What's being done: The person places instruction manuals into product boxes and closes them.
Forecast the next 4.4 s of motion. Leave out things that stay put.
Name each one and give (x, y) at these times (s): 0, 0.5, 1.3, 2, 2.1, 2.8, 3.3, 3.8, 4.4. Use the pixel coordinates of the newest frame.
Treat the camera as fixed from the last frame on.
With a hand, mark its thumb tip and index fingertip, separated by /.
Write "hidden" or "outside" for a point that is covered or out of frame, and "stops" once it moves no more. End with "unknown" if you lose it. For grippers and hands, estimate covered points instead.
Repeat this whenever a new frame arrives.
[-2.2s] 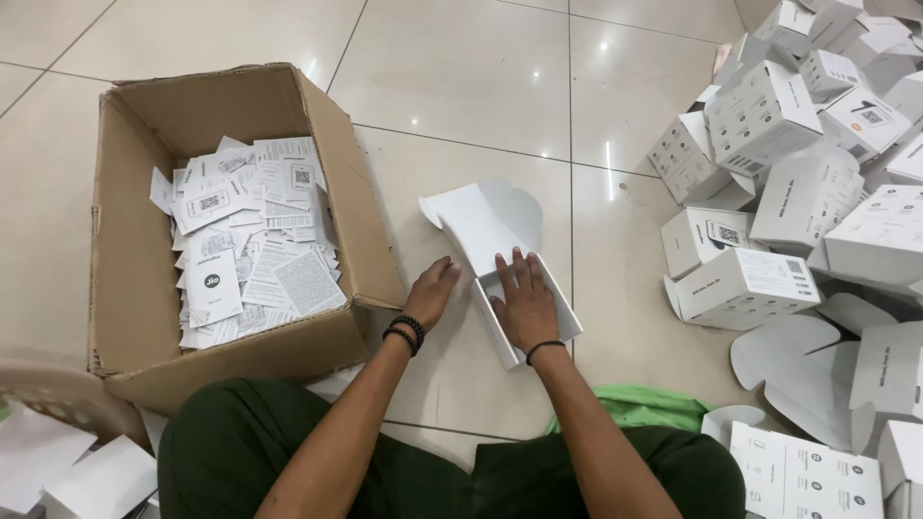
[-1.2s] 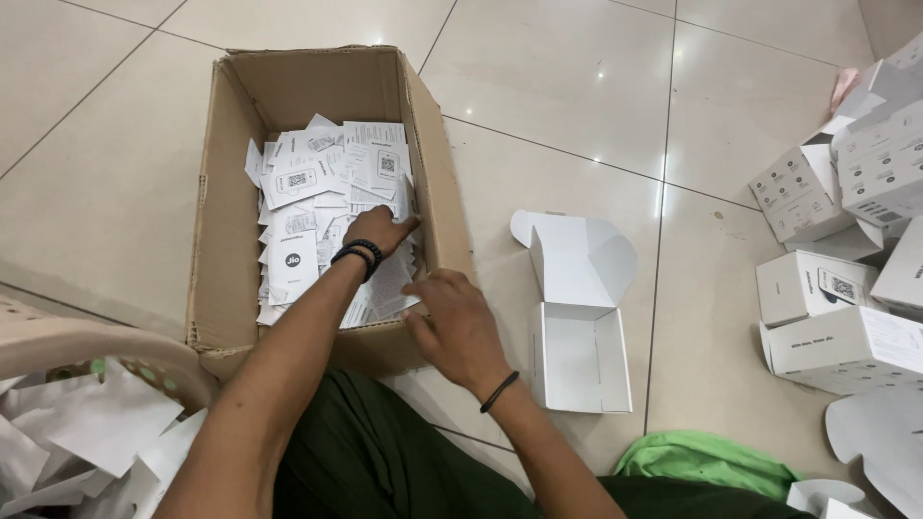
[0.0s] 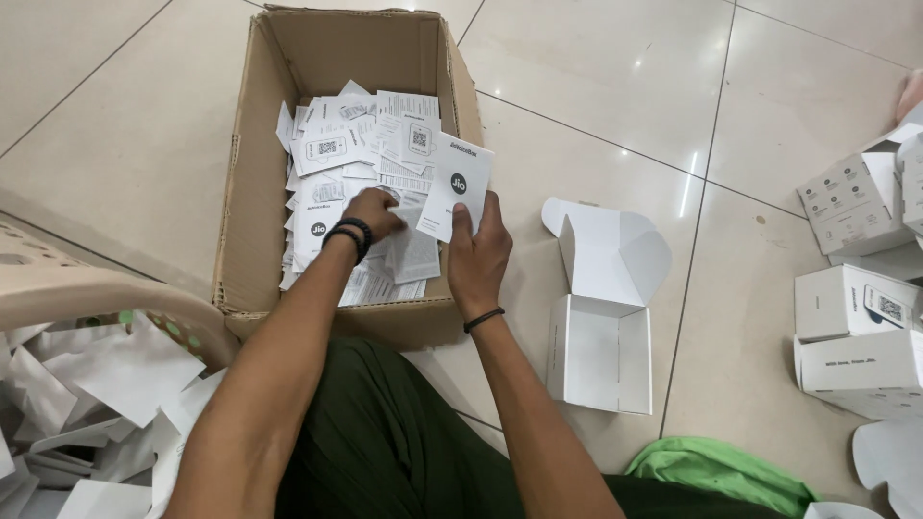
white Jio manual: (456, 189) (477, 182) (465, 186) (447, 200) (447, 197) (454, 200) (544, 244) (597, 339) (607, 374)
white Jio manual: hidden hidden hidden (431, 126) (386, 123) (321, 138) stops
folded text leaflet: (414, 248) (419, 196) (383, 190) (381, 186) stops
small white packet: hidden hidden hidden hidden hidden hidden (524, 250) (594, 339) hidden
left hand: (403, 225)/(393, 205) (360, 187)/(367, 175) (369, 180)/(352, 140) (378, 182)/(396, 167) (352, 163)/(361, 147) (346, 238)/(349, 236) (519, 229)/(516, 223) (577, 293)/(576, 279) (799, 471)/(808, 456)
right hand: (458, 203)/(465, 200) (477, 204)/(477, 196) (470, 203)/(472, 192) (451, 208)/(470, 187) (451, 207)/(465, 189) (461, 203)/(470, 198) (552, 249)/(557, 228) (595, 342)/(623, 318) outside

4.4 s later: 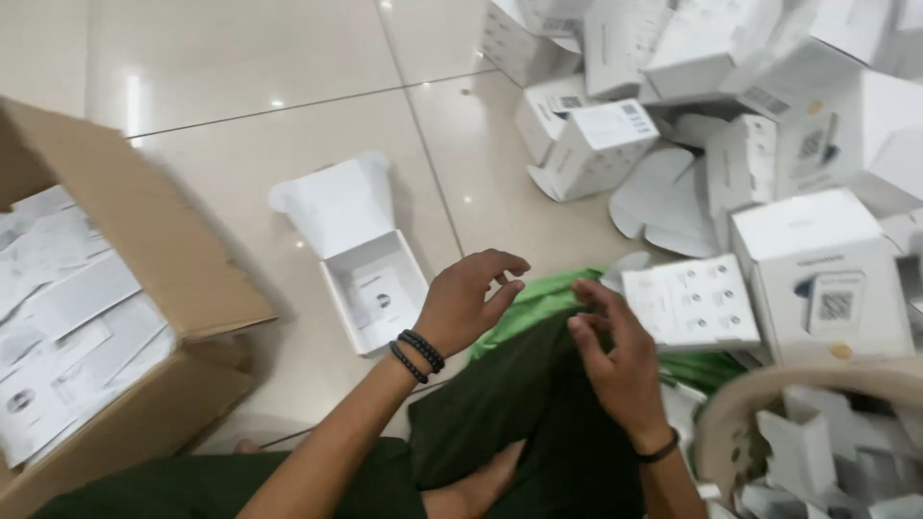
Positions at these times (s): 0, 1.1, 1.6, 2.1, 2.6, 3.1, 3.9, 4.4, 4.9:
white cardboard divider insert: hidden (664, 381) (390, 265) (383, 280) (357, 285) (357, 285) hidden hidden hidden
white folded cardboard tray insert: hidden hidden hidden hidden hidden outside (184, 331) (368, 280) (372, 267)
left hand: (519, 287)/(523, 271) (667, 379)/(650, 323) (368, 262)/(373, 235) (351, 278)/(353, 259) outside outside (30, 366)/(45, 306) (347, 324)/(322, 246) (346, 306)/(312, 250)
right hand: (574, 320)/(584, 282) (720, 393)/(679, 346) (422, 340)/(424, 307) (413, 353)/(407, 318) outside outside (220, 408)/(198, 294) (390, 315)/(360, 254) (370, 282)/(373, 220)

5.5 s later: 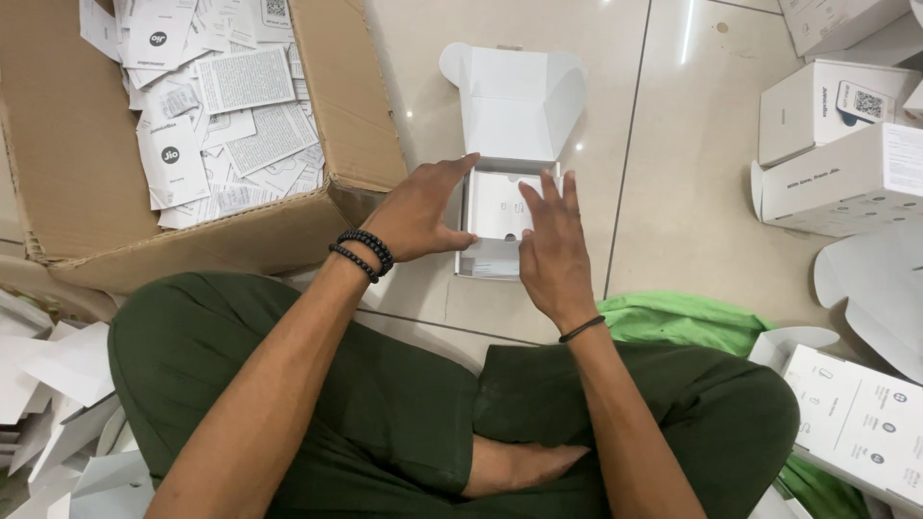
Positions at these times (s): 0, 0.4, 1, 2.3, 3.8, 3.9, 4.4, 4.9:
white product box with hinged lid: (508, 195) (508, 195) (500, 215) (493, 199) (545, 172) (572, 169) (588, 188) (562, 190)
left hand: (473, 242)/(473, 154) (470, 247)/(467, 165) (470, 239)/(455, 173) (438, 90)/(462, 120) (490, 142)/(476, 134) (489, 123)/(498, 125) (525, 153)/(515, 126) (519, 180)/(495, 141)
right hand: (532, 235)/(526, 187) (524, 242)/(547, 182) (546, 254)/(559, 184) (587, 96)/(553, 113) (582, 201)/(585, 163) (629, 189)/(617, 147) (630, 191)/(664, 130) (590, 190)/(621, 164)

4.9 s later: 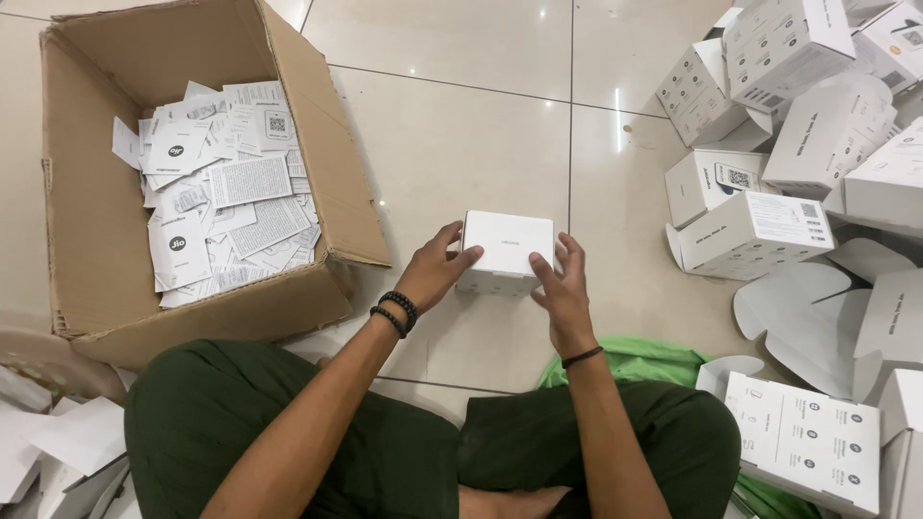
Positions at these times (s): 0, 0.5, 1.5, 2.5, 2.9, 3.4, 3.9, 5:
white product box with hinged lid: (506, 251) (558, 220) hidden hidden hidden hidden hidden hidden
white product box with hinged lid: (753, 235) (753, 235) (753, 235) (753, 235) (793, 215) (632, 237) (541, 236) (457, 284)
left hand: (480, 250)/(458, 221) (482, 292)/(482, 240) (453, 327)/(461, 262) (633, 288)/(631, 251) (743, 250)/(731, 173) (555, 277)/(595, 252) (470, 261)/(455, 224) (464, 195)/(456, 161)
right hand: (536, 253)/(559, 232) (566, 260)/(607, 253) (445, 221)/(460, 184) (663, 264)/(664, 253) (745, 286)/(749, 283) (682, 264)/(683, 256) (541, 290)/(550, 290) (651, 260)/(661, 214)

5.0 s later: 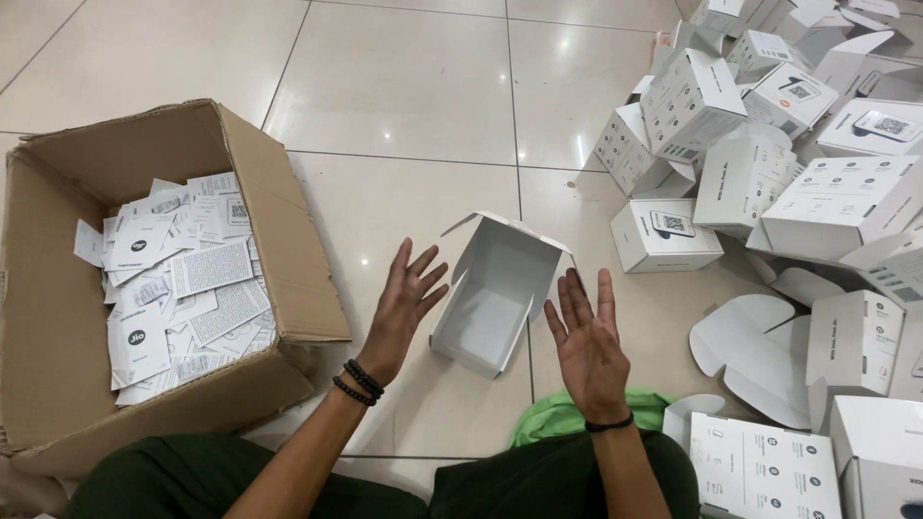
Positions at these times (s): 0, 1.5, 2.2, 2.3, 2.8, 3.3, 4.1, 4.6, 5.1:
folded text leaflet: (212, 268) (212, 268) (212, 268) (212, 268) (229, 295) (229, 310) (107, 229) (180, 283) (94, 275)
white Jio manual: (138, 345) (151, 338) (171, 309) (184, 310) (232, 266) (225, 267) (242, 256) (255, 254) (267, 252)
left hand: (412, 273)/(407, 238) (144, 293)/(144, 287) (164, 300)/(157, 290) (179, 289)/(179, 284) (221, 317)/(173, 292) (229, 356)/(248, 291) (136, 254)/(152, 242) (222, 295)/(186, 250) (113, 284)/(123, 260)
right hand: (596, 317)/(603, 269) (200, 299)/(190, 283) (200, 289)/(204, 263) (182, 299)/(195, 252) (237, 277)/(245, 249) (233, 275)/(241, 249) (251, 265)/(253, 231) (255, 262)/(249, 245) (285, 253)/(294, 226)

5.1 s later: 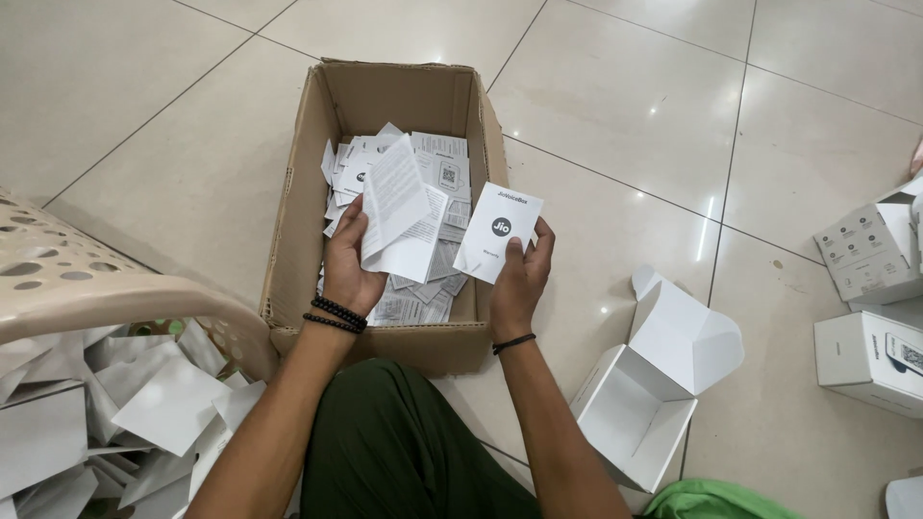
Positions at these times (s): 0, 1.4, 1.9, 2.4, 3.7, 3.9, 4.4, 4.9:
folded text leaflet: (401, 213) (421, 254) (421, 254) hidden hidden hidden hidden hidden
white Jio manual: (499, 232) (470, 233) (470, 229) (461, 239) (655, 351) (683, 370) (674, 390) (686, 398)
white QR code leaflet: hidden (355, 231) (378, 198) (425, 242) hidden hidden hidden hidden
small white packet: hidden hidden hidden hidden (608, 320) (654, 367) (632, 404) (636, 411)
left hand: (364, 215)/(371, 196) (373, 270)/(341, 235) (375, 200)/(372, 193) (416, 197)/(435, 219) (619, 319)/(610, 307) (679, 378)/(670, 368) (640, 405)/(636, 379) (634, 400)/(630, 397)
right hand: (516, 239)/(528, 215) (480, 243)/(496, 212) (482, 235)/(492, 220) (459, 242)/(473, 225) (666, 350)/(670, 322) (701, 382)/(696, 350) (656, 407)/(677, 373) (683, 408)/(694, 381)

